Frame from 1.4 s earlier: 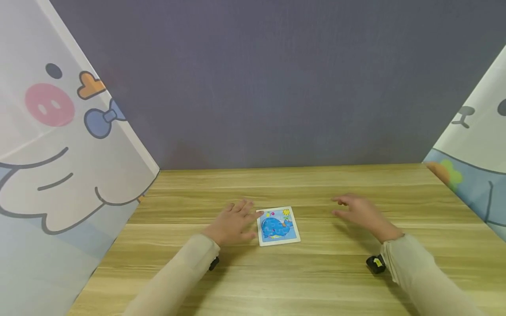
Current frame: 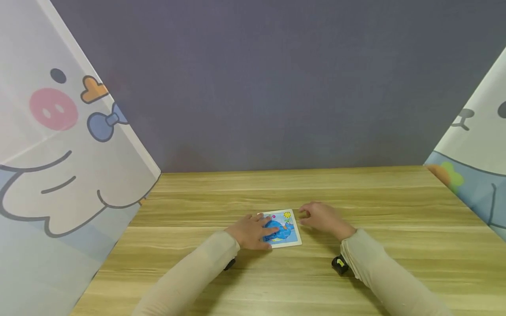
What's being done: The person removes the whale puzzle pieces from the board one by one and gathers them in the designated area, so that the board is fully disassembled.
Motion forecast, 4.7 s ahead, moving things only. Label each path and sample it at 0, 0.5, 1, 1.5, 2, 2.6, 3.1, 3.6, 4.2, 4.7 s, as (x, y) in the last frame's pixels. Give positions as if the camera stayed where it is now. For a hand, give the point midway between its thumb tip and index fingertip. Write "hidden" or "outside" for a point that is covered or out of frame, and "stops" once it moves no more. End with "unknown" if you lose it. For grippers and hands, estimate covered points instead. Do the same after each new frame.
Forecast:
whale puzzle board: (279, 228) (279, 229) (280, 235) (279, 238) stops
left hand: (276, 244) (277, 248) (276, 255) (278, 254) (276, 259) stops
right hand: (300, 221) (296, 224) (292, 228) (292, 232) (289, 234) stops

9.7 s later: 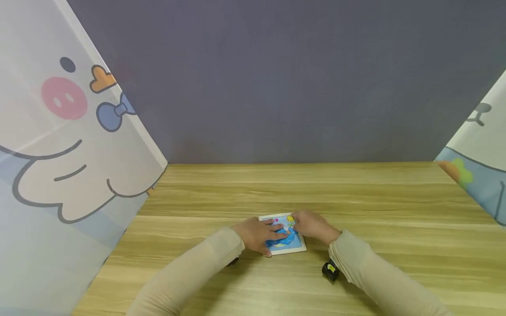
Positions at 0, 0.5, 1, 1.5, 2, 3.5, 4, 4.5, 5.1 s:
right hand: (294, 229) (294, 229) (292, 228) (293, 223) (292, 227) (292, 228) (291, 226) (289, 220) (292, 218)

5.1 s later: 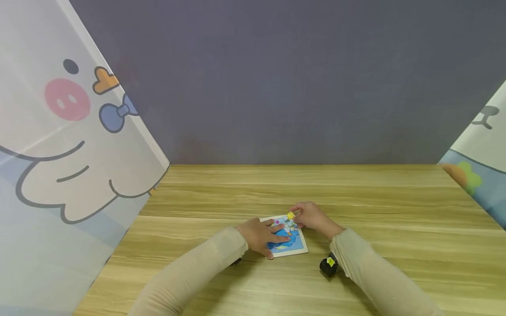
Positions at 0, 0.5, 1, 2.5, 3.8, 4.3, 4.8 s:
puzzle piece with yellow sun: (291, 218) (303, 216) (323, 214) (380, 214) hidden hidden (395, 228)
right hand: (293, 220) (306, 217) (329, 214) (388, 217) unknown

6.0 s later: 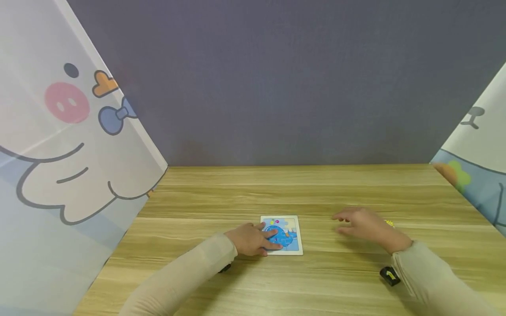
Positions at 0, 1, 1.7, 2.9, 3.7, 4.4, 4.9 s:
right hand: (337, 229) (309, 234) (297, 239) (295, 240) (295, 235) stops

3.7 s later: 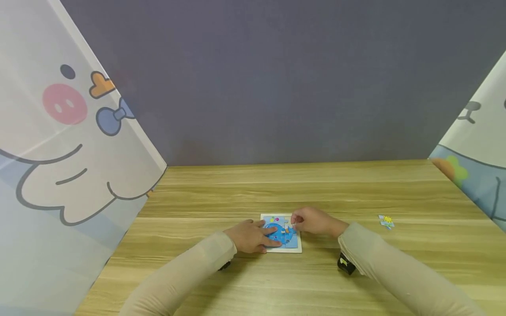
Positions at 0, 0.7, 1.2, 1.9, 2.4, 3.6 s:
left hand: (274, 254) (278, 252) (280, 254) (280, 253) (286, 257) (284, 260)

